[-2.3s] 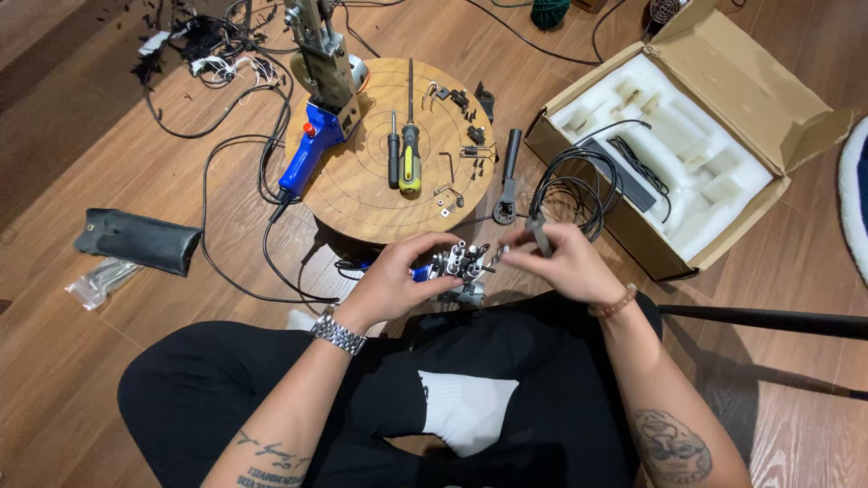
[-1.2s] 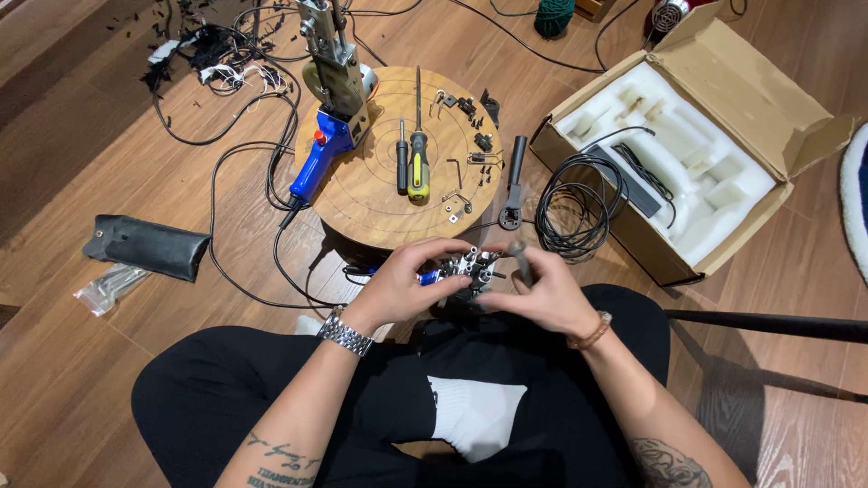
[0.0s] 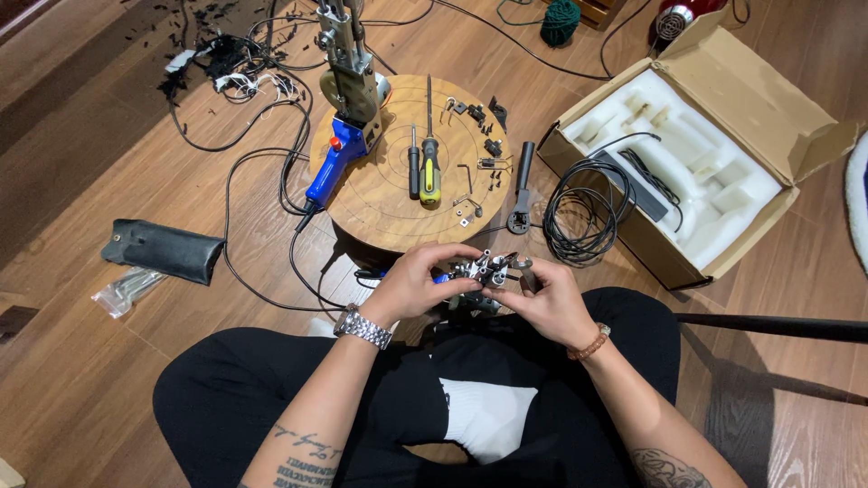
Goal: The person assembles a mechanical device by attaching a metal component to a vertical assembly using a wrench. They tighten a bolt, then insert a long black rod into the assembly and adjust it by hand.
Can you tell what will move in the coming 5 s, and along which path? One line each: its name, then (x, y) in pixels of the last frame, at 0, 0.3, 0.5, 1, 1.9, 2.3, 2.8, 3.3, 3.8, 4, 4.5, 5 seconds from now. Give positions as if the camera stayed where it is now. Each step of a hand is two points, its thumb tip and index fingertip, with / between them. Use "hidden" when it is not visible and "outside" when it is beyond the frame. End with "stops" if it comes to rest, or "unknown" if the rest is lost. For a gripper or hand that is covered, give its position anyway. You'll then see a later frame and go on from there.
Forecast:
silver open-end wrench: (528, 278) (529, 279) (530, 277) (533, 274) (537, 275) (539, 275) (542, 273) (547, 273) (542, 270) (544, 273) (549, 272) (553, 273)
left hand: (477, 289)/(480, 256) (475, 289)/(479, 256) (474, 290)/(478, 256) (475, 287)/(480, 255) (487, 277)/(499, 245) (485, 276)/(496, 246) (485, 278)/(493, 247) (488, 279)/(496, 246) (489, 269)/(500, 250) stops
right hand: (489, 293)/(494, 269) (485, 292)/(496, 277) (486, 292)/(495, 275) (485, 292)/(492, 259) (497, 274)/(496, 266) (494, 274)/(495, 264) (500, 278)/(500, 265) (505, 278)/(502, 265) (499, 293)/(505, 258) (494, 291)/(502, 257) stops

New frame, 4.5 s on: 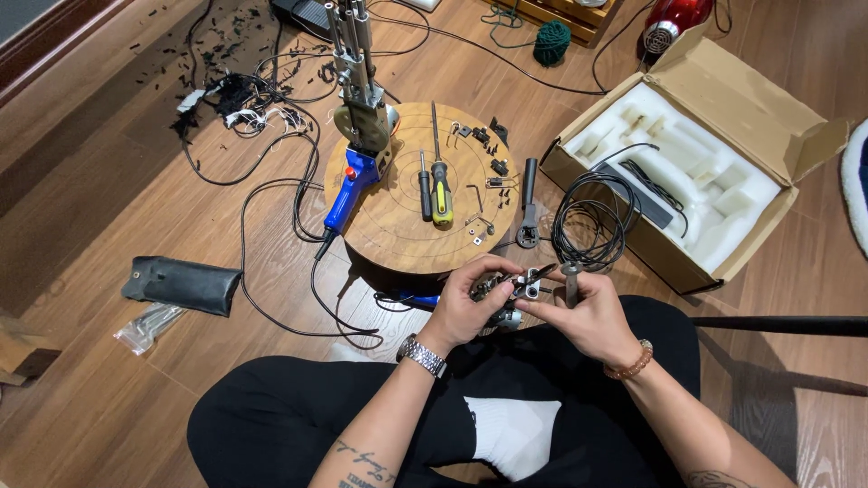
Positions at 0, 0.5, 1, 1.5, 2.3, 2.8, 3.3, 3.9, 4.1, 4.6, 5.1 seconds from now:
silver open-end wrench: (571, 286) (575, 286) (582, 287) (586, 287) (584, 276) (573, 300) (573, 293) (594, 319) (600, 322) (576, 302) (597, 303)
blue-handled tufting gun, partly disassembled: (498, 310) (499, 309) (499, 310) (500, 310) (503, 310) (502, 315) (498, 316) (497, 309) (501, 305) (511, 292) (525, 298)
left hand: (515, 284)/(520, 269) (515, 284)/(519, 269) (515, 286)/(519, 270) (514, 287)/(518, 272) (516, 286)/(520, 271) (517, 286)/(522, 270) (515, 288)/(522, 272) (517, 285)/(521, 260) (510, 277)/(516, 250) (538, 313)/(544, 261) (537, 310)/(545, 267)
right hand: (523, 307)/(527, 268) (523, 306)/(523, 268) (528, 304)/(528, 267) (530, 307)/(532, 269) (534, 304)/(538, 271) (530, 285)/(525, 281) (532, 287)/(527, 275) (581, 301)/(549, 289) (588, 310)/(556, 295) (589, 313)/(575, 311) (615, 316)/(605, 316)

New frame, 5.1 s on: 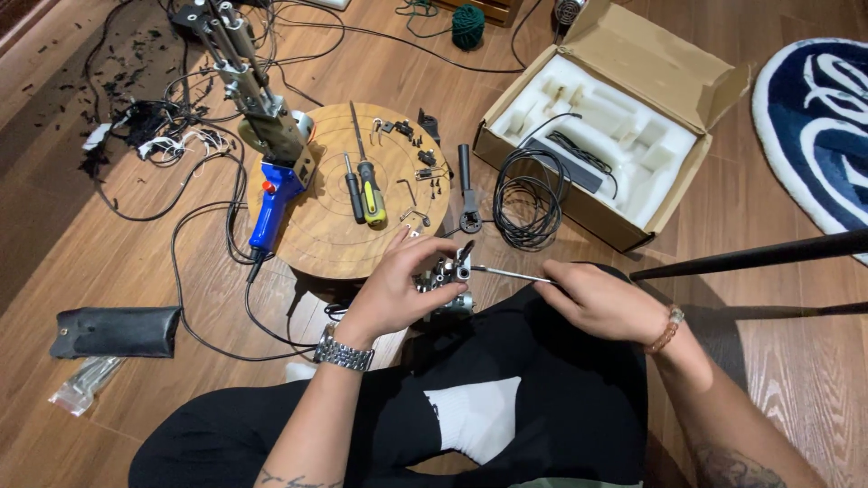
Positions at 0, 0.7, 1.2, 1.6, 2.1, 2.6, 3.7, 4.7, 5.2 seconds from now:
silver open-end wrench: (522, 277) (489, 312) (481, 312) (479, 310) (474, 301) (484, 307) (502, 171) (408, 169) (409, 169)
metal block with long scissor blade: (464, 262) (466, 263) (467, 263) (467, 264) (466, 263) (477, 259) (372, 228) (315, 207) (307, 199)
left hand: (459, 294)/(460, 251) (471, 288)/(466, 250) (470, 288)/(468, 251) (470, 288)/(467, 251) (469, 288)/(466, 251) (478, 286)/(474, 241) (383, 249)/(363, 208) (330, 221)/(305, 196) (322, 212)/(296, 184)
right hand: (538, 286)/(533, 287) (504, 321)/(490, 323) (487, 317)/(477, 313) (489, 325)/(479, 326) (486, 324)/(477, 320) (492, 329)/(481, 322) (479, 169)/(471, 206) (381, 192)/(376, 190) (384, 189)/(381, 192)

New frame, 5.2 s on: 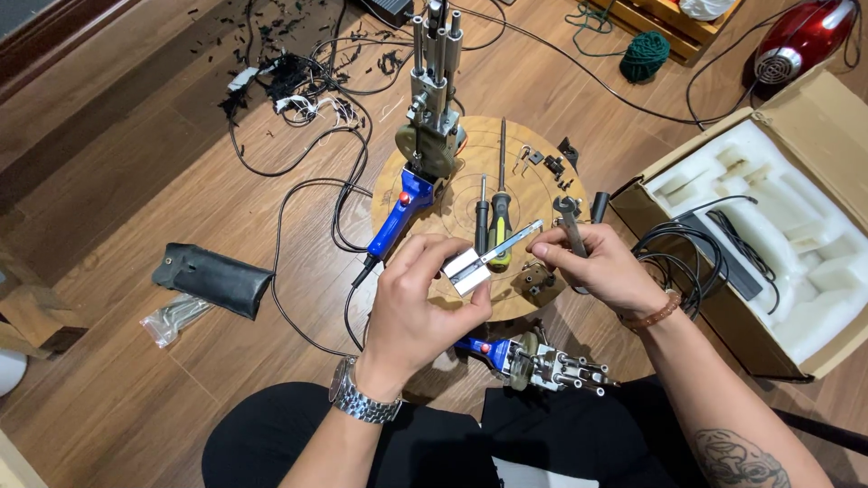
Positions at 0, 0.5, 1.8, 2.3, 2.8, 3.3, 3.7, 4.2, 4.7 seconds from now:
left hand: (488, 284)/(470, 244) (486, 281)/(467, 242) (483, 274)/(458, 237) (478, 275)/(452, 240) (479, 277)/(457, 240) (479, 277)/(457, 240) (479, 278)/(458, 242) (478, 291)/(469, 251) (477, 291)/(469, 253)

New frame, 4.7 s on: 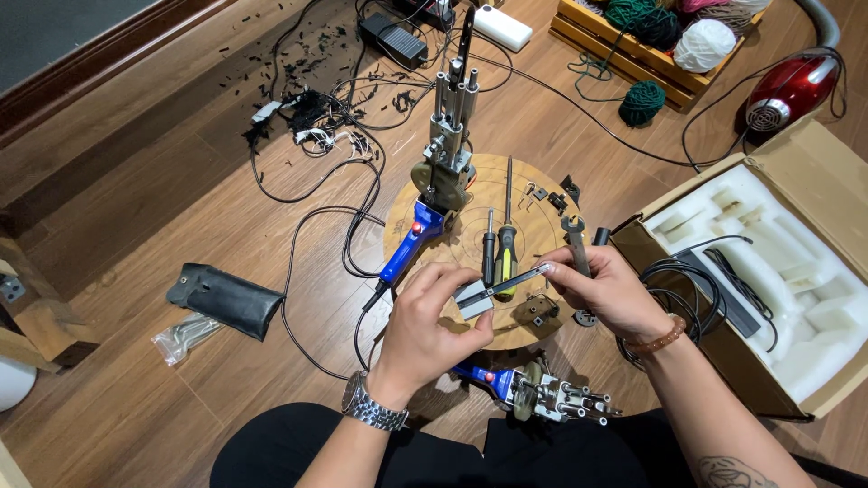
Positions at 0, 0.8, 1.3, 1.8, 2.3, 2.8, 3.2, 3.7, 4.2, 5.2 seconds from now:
silver open-end wrench: (580, 258) (585, 260) (585, 263) (587, 262) (583, 258) (573, 254) (570, 258) (642, 378) hidden hidden
blue-handled tufting gun, partly disassembled: (533, 390) (533, 390) (533, 390) (533, 390) (533, 390) (533, 390) (533, 390) (533, 390) (533, 399) (624, 367)
metal block with long scissor blade: (484, 294) (481, 306) (463, 301) (461, 298) (466, 303) stops
blue-handled tufting gun with black needle: (443, 179) (443, 179) (443, 179) (443, 179) (443, 179) (440, 179) (434, 191) (426, 209) stops
left hand: (486, 317)/(480, 280) (492, 325)/(476, 291) (473, 319)/(451, 300) (479, 310)/(449, 296) (488, 313)/(455, 294) (438, 261)/(405, 232) (415, 264)/(399, 239) (403, 273)/(381, 241) (397, 279)/(369, 239) (418, 273)/(389, 257)
right hand: (546, 269)/(534, 270) (551, 269)/(543, 275) (556, 270)/(547, 277) (556, 269)/(549, 276) (552, 266)/(545, 278) (549, 264)/(543, 263) (543, 265)/(542, 272) (621, 409)/(623, 394) (563, 435)/(563, 389) (666, 366)/(655, 319)

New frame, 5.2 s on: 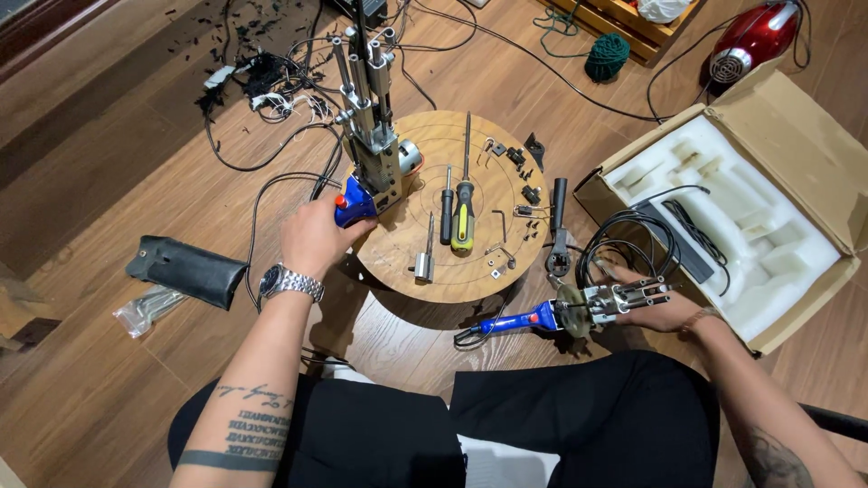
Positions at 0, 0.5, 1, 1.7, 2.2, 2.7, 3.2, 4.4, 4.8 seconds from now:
silver open-end wrench: hidden hidden (450, 183) (419, 163) (416, 165) (410, 163) (412, 149) (418, 158) (408, 155)
blue-handled tufting gun, partly disassembled: (576, 310) (557, 315) stops
blue-handled tufting gun with black needle: (376, 163) (374, 184) (377, 199) (373, 195) (375, 198) (371, 201) (369, 202) (369, 197) (376, 199)
left hand: (374, 229)/(344, 214) (361, 241)/(344, 232) (349, 255)/(339, 235) (406, 150)/(380, 99) (390, 145)/(364, 127) (386, 145)/(366, 131) (385, 147)/(368, 134) (393, 209)/(361, 126) (384, 237)/(372, 187)
right hand: (622, 310)/(612, 267) (687, 276)/(712, 290) (458, 211)/(445, 216) (427, 182)/(397, 185) (426, 180)/(392, 182) (424, 163)/(405, 198) (420, 164)/(392, 175) (434, 169)/(409, 208) (414, 170)/(401, 179)

